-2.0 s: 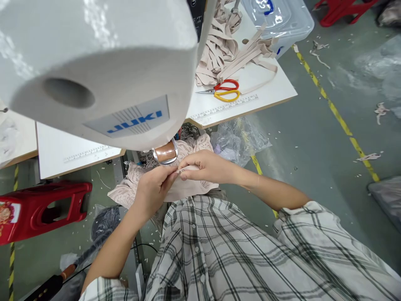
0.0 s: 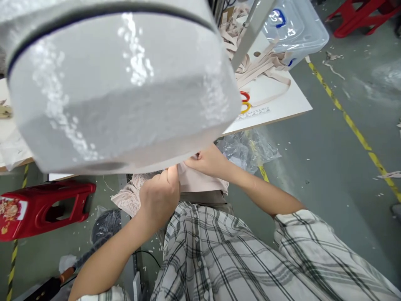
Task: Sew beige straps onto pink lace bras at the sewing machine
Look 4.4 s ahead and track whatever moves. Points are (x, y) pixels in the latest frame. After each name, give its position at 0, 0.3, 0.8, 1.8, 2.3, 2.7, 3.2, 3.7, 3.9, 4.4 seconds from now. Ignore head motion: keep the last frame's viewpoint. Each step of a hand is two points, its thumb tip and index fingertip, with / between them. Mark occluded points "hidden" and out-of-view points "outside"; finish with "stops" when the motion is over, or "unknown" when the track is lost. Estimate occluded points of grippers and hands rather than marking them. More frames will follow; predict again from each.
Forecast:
pink lace bra: (198, 178) (199, 177) (197, 177) (199, 195) (151, 234) (177, 208) (185, 210) (190, 207) (199, 203) (194, 210)
red and yellow scissors: (244, 103) (244, 103) (244, 103) (244, 103) (244, 103) (244, 103) (244, 103) (244, 103) (244, 103) (235, 132)
left hand: (172, 175)/(173, 164) (172, 175)/(174, 165) (167, 177)/(171, 167) (178, 190)/(181, 188) (126, 210)/(134, 208) (160, 186)/(165, 189) (167, 189)/(172, 192) (172, 184)/(175, 190) (172, 182)/(173, 190) (168, 185)/(174, 188)
right hand: (183, 155)/(174, 151) (182, 155)/(170, 149) (181, 154)/(169, 147) (189, 186)/(192, 188) (133, 201)/(132, 202) (165, 188)/(164, 185) (173, 189)/(168, 180) (178, 188)/(173, 187) (196, 161)/(189, 158) (234, 138)/(235, 130)

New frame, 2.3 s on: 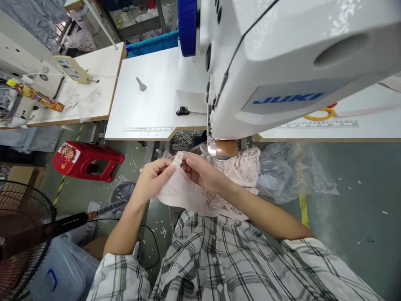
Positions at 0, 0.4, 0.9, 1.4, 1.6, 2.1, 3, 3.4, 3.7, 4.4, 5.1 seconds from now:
pink lace bra: (191, 194) (211, 187) (222, 190) (228, 189) (236, 190) (233, 192) (229, 191) (224, 190) (225, 188) (232, 189) (255, 170)
red and yellow scissors: (318, 112) (318, 112) (318, 112) (318, 112) (318, 112) (307, 129) (244, 186) (232, 182) (240, 184) (317, 96) (317, 96)
left hand: (176, 167)/(179, 170) (202, 162)/(202, 168) (211, 165)/(212, 170) (216, 162)/(216, 170) (215, 162)/(211, 170) (213, 161)/(216, 167) (215, 161)/(212, 171) (212, 162)/(212, 169) (209, 158)/(209, 165) (209, 163)/(206, 166) (229, 157)/(228, 150)
right hand: (183, 162)/(178, 165) (204, 165)/(202, 164) (214, 168)/(210, 159) (219, 169)/(214, 167) (246, 150)/(237, 146) (302, 137)/(305, 129) (241, 197)/(242, 180) (227, 190)/(228, 176) (237, 190)/(235, 179) (260, 159)/(257, 153) (247, 132)/(250, 134)

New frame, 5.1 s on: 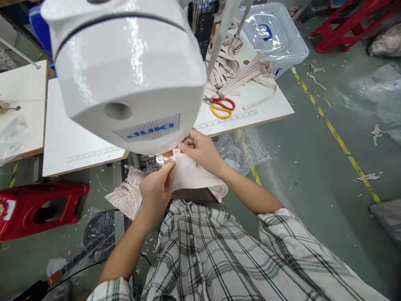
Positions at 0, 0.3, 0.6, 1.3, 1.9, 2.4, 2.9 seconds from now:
pink lace bra: (194, 176) (191, 168) (192, 167) (196, 167) (194, 166) (198, 165) (188, 178)
left hand: (172, 171)/(171, 162) (167, 163)/(167, 155) (166, 162)/(167, 155) (164, 163)/(163, 157) (166, 162)/(166, 158) (169, 163)/(170, 158) (162, 169)/(166, 165)
right hand: (178, 145)/(182, 145) (173, 137)/(172, 136) (172, 136)/(172, 135) (173, 134)/(173, 136) (175, 133)/(173, 135) (179, 131)/(178, 134) (184, 148)/(183, 153)

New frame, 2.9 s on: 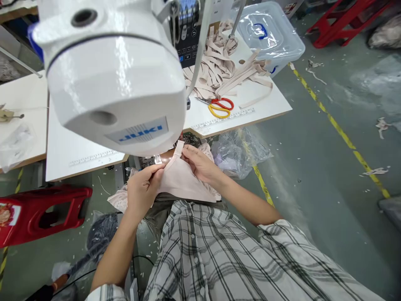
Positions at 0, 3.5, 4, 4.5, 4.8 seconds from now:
pink lace bra: (185, 179) (199, 195) (203, 195) (207, 196) (207, 200)
long beige strap: (268, 94) (268, 94) (268, 94) (268, 94) (271, 71)
left hand: (159, 171)/(164, 166) (189, 180)/(189, 183) unknown
right hand: (181, 150)/(180, 155) (216, 135)/(213, 134) unknown

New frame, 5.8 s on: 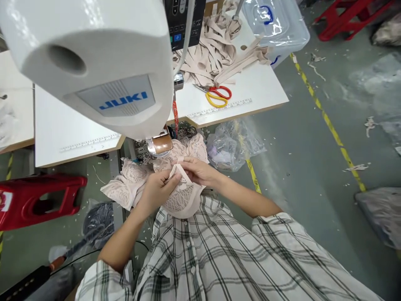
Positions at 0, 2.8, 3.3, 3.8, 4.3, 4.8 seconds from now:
pink lace bra: (183, 194) (174, 162) (175, 158) (176, 157) (180, 152) (180, 153)
left hand: (179, 175)/(176, 184) (156, 150)/(160, 145) (152, 151)/(158, 147) (152, 152)/(158, 146) (170, 156)/(162, 141) (172, 156)/(165, 138)

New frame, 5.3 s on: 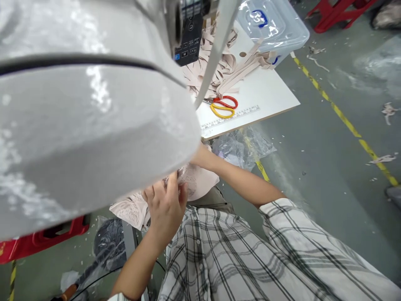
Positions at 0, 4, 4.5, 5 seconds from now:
pink lace bra: (195, 181) (189, 196) (167, 198) (167, 202)
left hand: (184, 185)/(177, 167) (180, 206)/(180, 202) (171, 196)/(173, 188) unknown
right hand: (169, 144)/(165, 143) (188, 180)/(190, 181) (175, 195)/(177, 194) (186, 203)/(186, 201)

